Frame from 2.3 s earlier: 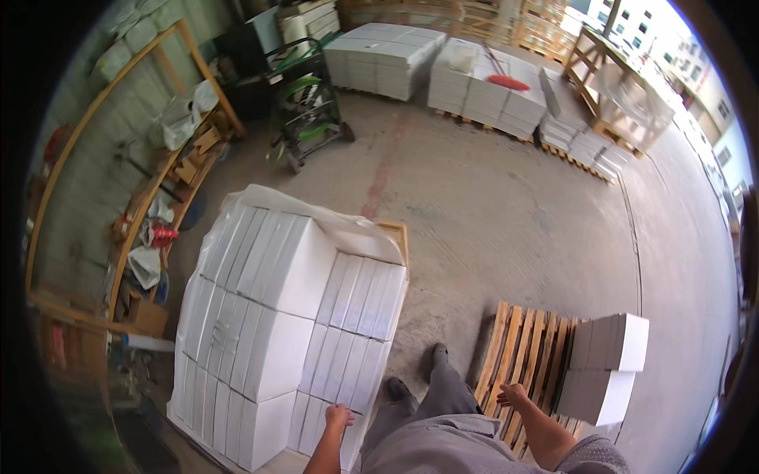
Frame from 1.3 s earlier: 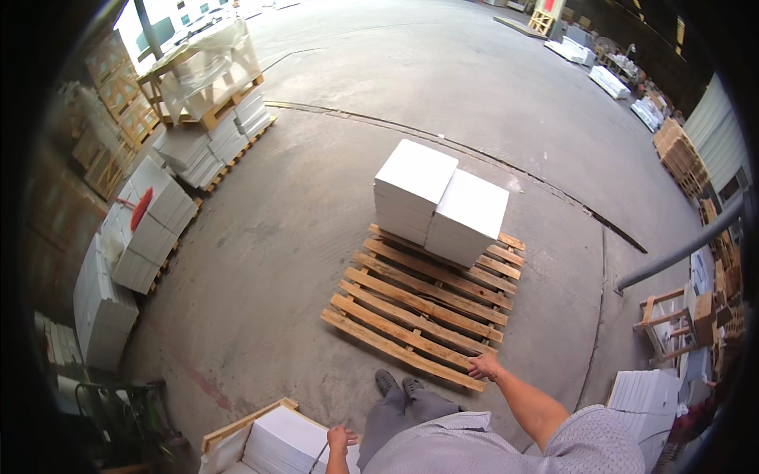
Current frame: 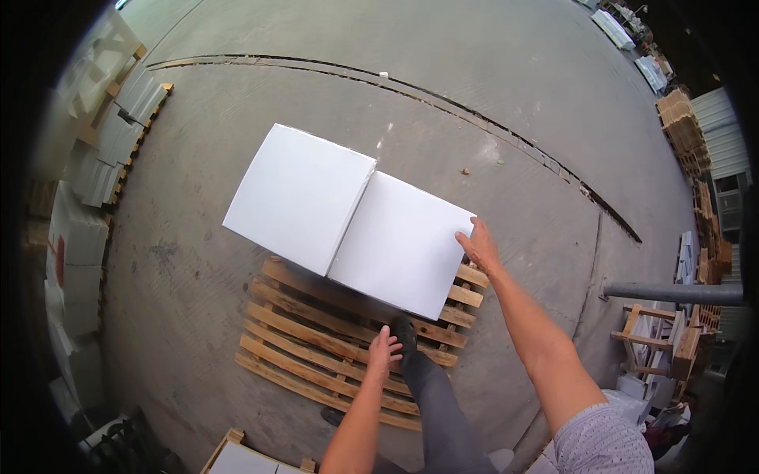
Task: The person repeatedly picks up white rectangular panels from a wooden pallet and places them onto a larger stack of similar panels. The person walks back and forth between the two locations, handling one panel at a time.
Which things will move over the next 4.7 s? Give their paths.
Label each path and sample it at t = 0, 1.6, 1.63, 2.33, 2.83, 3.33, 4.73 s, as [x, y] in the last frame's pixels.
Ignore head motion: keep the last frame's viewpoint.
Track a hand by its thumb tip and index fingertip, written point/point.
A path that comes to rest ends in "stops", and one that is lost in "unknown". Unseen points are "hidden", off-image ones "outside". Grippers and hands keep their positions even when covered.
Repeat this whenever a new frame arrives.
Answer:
flat white square box: [401, 244] outside outside outside outside outside outside
left hand: [385, 328]/[388, 333] [342, 446]/[352, 449] [338, 452]/[349, 455] outside outside outside outside
right hand: [460, 234]/[475, 221] [376, 427]/[400, 416] [369, 438]/[393, 426] outside outside outside outside

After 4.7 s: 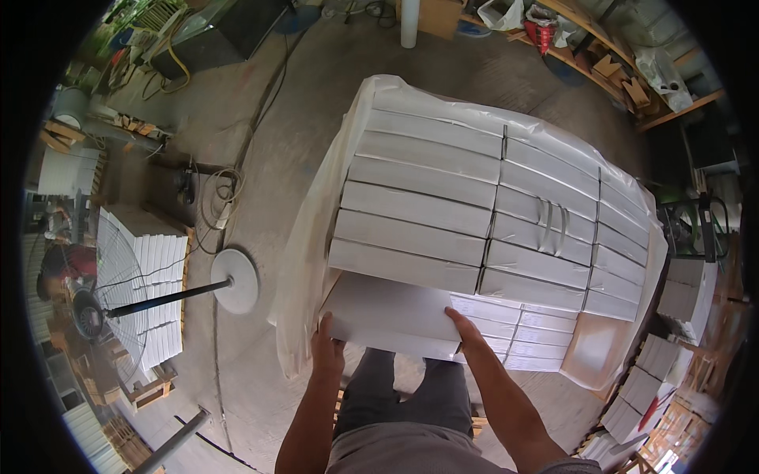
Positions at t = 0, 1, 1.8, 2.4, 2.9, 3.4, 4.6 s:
flat white square box: [389, 315] [393, 297] [383, 288] [384, 275] [396, 273] stops
left hand: [327, 315]/[330, 312] [327, 275]/[336, 277] [364, 308]/[370, 308] [371, 279]/[382, 292] [361, 283]/[375, 294] [367, 293]/[381, 303] [406, 361]/[395, 356]
right hand: [449, 310]/[440, 318] [454, 291]/[445, 291] [500, 399]/[493, 402] [477, 402]/[470, 402] [471, 413]/[465, 413] [474, 414]/[468, 413] [399, 461]/[391, 455]

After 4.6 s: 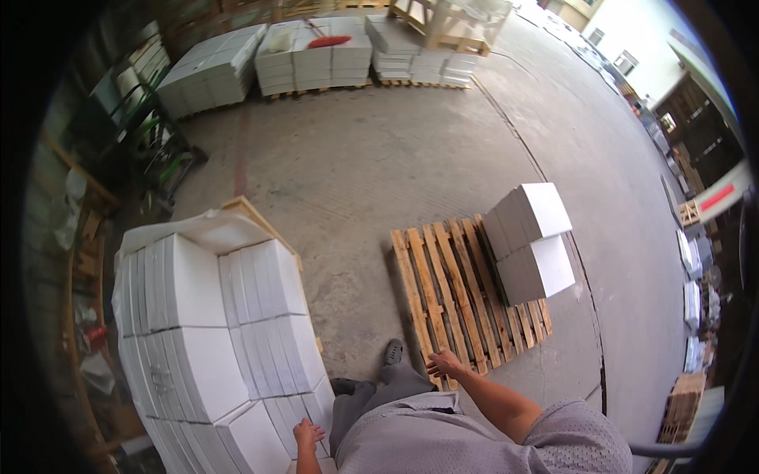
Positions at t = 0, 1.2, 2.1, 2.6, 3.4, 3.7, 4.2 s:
flat white square box: [549, 265] [549, 265] [548, 264] [540, 276] [519, 304] [468, 339] [378, 355]
left hand: [307, 419]/[312, 425] [410, 271]/[403, 279] [535, 277]/[523, 287] [529, 279]/[521, 289] [489, 301]/[483, 314] [428, 360]/[430, 369] [367, 398]/[381, 398]
right hand: [430, 356]/[430, 363] [492, 381]/[483, 386] [572, 276]/[575, 280] [562, 291]/[564, 299] [546, 306]/[546, 320] [499, 316]/[507, 326] [392, 318]/[407, 309]

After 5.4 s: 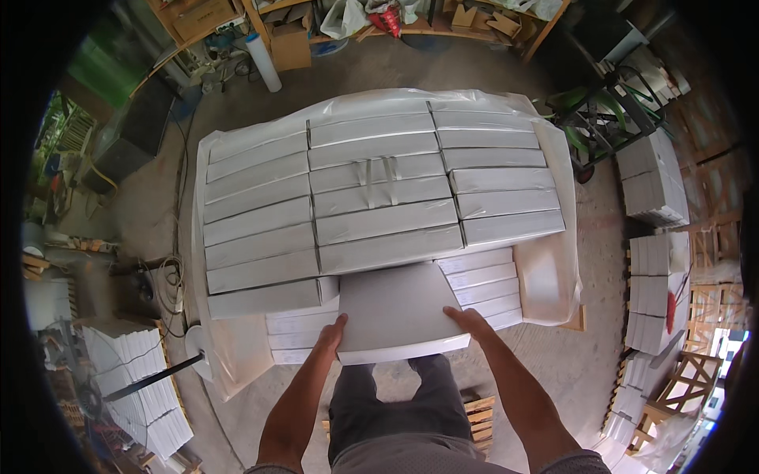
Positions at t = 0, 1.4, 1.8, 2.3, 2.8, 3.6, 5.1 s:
flat white square box: [397, 312] [394, 279] stops
left hand: [345, 316]/[346, 330] [319, 309]/[332, 304] [334, 328]/[345, 331] [368, 354]/[368, 358] [377, 368]/[369, 365] [451, 406]/[440, 401] outside
right hand: [447, 311]/[452, 321] [467, 272]/[447, 283] [462, 348]/[455, 357] [465, 414]/[461, 413] [366, 461]/[366, 460] outside outside

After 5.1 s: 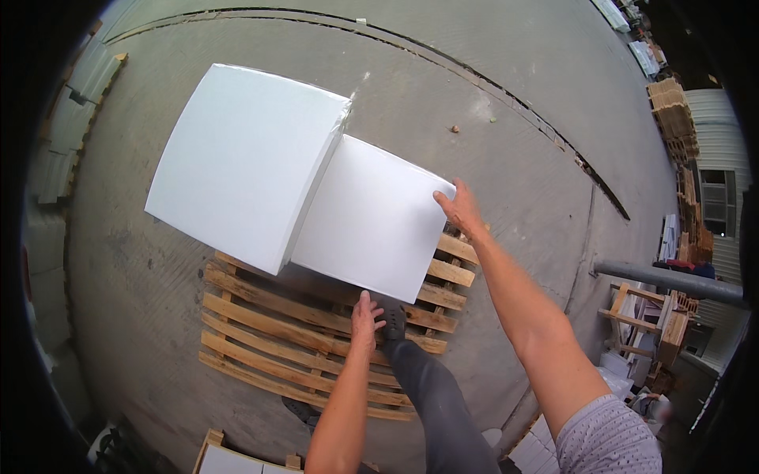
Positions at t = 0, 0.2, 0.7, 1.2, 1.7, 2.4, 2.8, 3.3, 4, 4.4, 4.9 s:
flat white square box: [370, 218] [365, 219] [372, 286] [351, 389] outside outside outside outside outside stops
left hand: [363, 295]/[368, 300] [366, 272]/[372, 278] [340, 325]/[344, 327] [302, 407]/[318, 409] outside outside outside outside outside outside outside
right hand: [436, 195]/[455, 184] [424, 178]/[440, 174] [431, 276]/[437, 276] [397, 383]/[412, 377] outside outside outside outside outside outside outside

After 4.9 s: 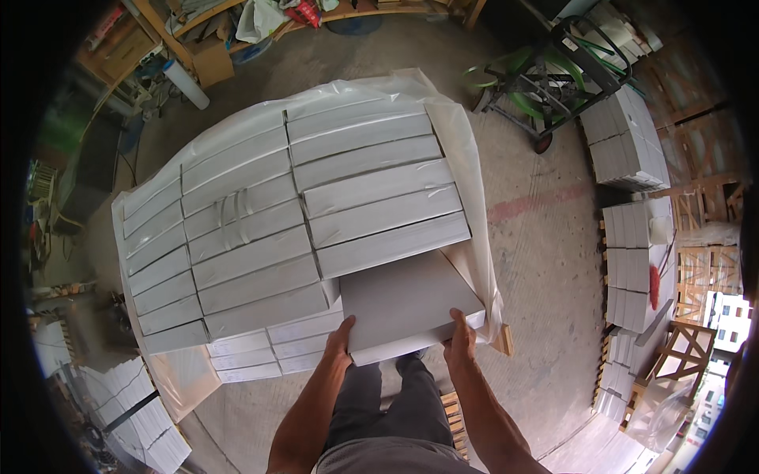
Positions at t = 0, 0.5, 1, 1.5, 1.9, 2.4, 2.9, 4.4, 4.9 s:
flat white square box: [408, 307] [402, 274] [398, 267] [398, 267] [398, 267] hidden hidden hidden hidden
left hand: [351, 318]/[360, 321] [328, 305]/[341, 297] [332, 338]/[335, 343] [342, 354]/[337, 355] [409, 388]/[401, 383] [463, 391]/[456, 384] [448, 433]/[443, 424] outside outside/[391, 473]
right hand: [457, 312]/[457, 310] [437, 258]/[427, 263] [432, 304]/[421, 297] [447, 432]/[440, 432] [417, 466]/[410, 468] outside/[363, 473] outside outside outside

